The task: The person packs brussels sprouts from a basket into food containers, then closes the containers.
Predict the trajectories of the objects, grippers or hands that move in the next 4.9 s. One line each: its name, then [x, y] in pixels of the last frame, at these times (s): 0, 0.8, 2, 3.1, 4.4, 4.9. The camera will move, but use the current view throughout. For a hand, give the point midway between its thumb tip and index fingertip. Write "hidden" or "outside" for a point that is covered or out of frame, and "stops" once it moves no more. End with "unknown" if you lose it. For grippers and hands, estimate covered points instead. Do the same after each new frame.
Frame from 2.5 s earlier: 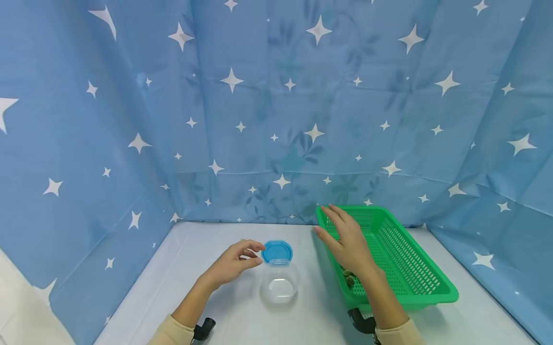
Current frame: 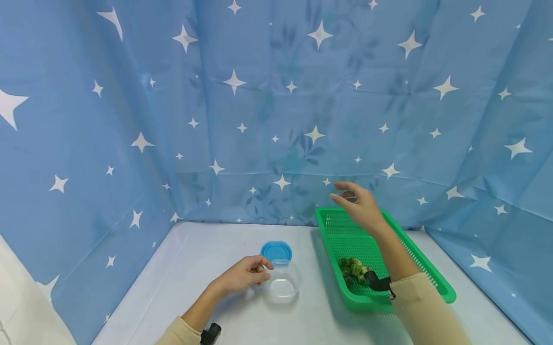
right hand: [337, 190] [346, 205] [350, 262] [356, 280] stops

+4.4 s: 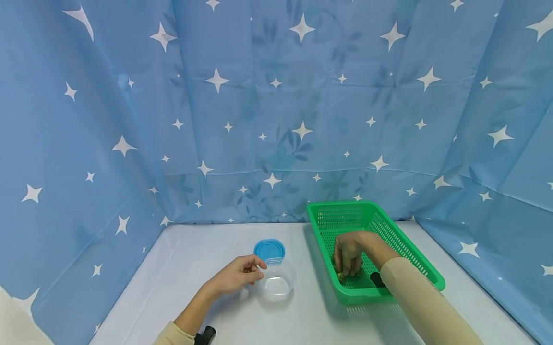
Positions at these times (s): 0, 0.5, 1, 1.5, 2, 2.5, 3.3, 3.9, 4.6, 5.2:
round green brussels sprout: [341, 277] [341, 277] [340, 271] [336, 256] [331, 241] [328, 227] [327, 219] [319, 231] [306, 241] [291, 250]
right hand: [348, 274] [347, 273] [346, 265] [344, 254] [339, 240] [337, 226] [339, 220] [333, 234] [320, 243] [303, 252]

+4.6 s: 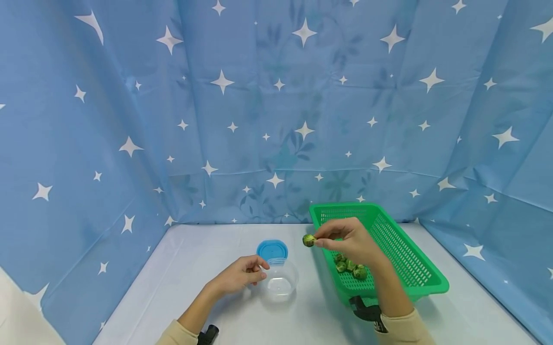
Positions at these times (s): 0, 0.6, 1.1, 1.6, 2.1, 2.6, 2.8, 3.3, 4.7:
round green brussels sprout: [308, 241] [294, 250] [289, 257] [289, 265] [288, 270] [290, 276] [290, 278] [290, 281] [277, 293]
right hand: [322, 243] [306, 252] [298, 259] [296, 267] [295, 272] [296, 277] [296, 279] [295, 282] [292, 285]

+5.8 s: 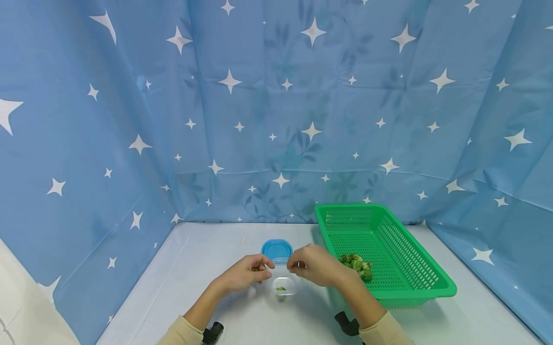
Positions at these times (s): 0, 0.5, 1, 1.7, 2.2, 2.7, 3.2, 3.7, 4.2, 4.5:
right hand: [293, 274] [292, 265] [304, 241] [320, 218] [329, 208] [334, 206] [341, 206] [343, 213] [345, 219] [345, 221]

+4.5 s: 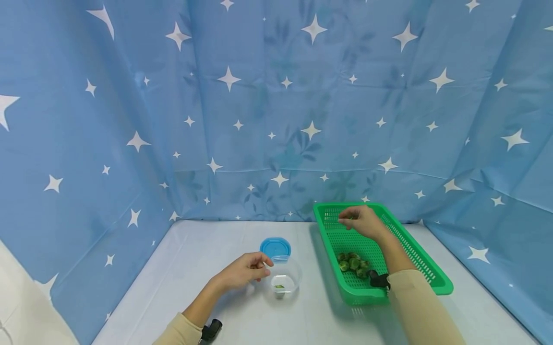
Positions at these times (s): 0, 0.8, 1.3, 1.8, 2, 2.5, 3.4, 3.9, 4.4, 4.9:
right hand: [344, 220] [343, 234] [345, 244] [345, 248] [346, 249] [345, 253] [347, 257] [348, 257] [347, 255] [346, 251]

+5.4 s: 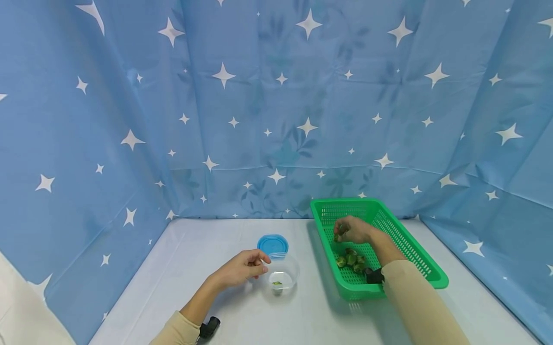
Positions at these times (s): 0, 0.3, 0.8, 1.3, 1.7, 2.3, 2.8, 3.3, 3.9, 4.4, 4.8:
round green brussels sprout: [338, 239] [336, 234] [334, 224] [331, 214] [329, 207] [324, 194] [319, 186] [311, 186] [307, 192] [308, 203] [309, 206]
right hand: [342, 239] [341, 234] [338, 226] [336, 216] [335, 210] [330, 197] [325, 189] [318, 190] [315, 198] [316, 210] [317, 213]

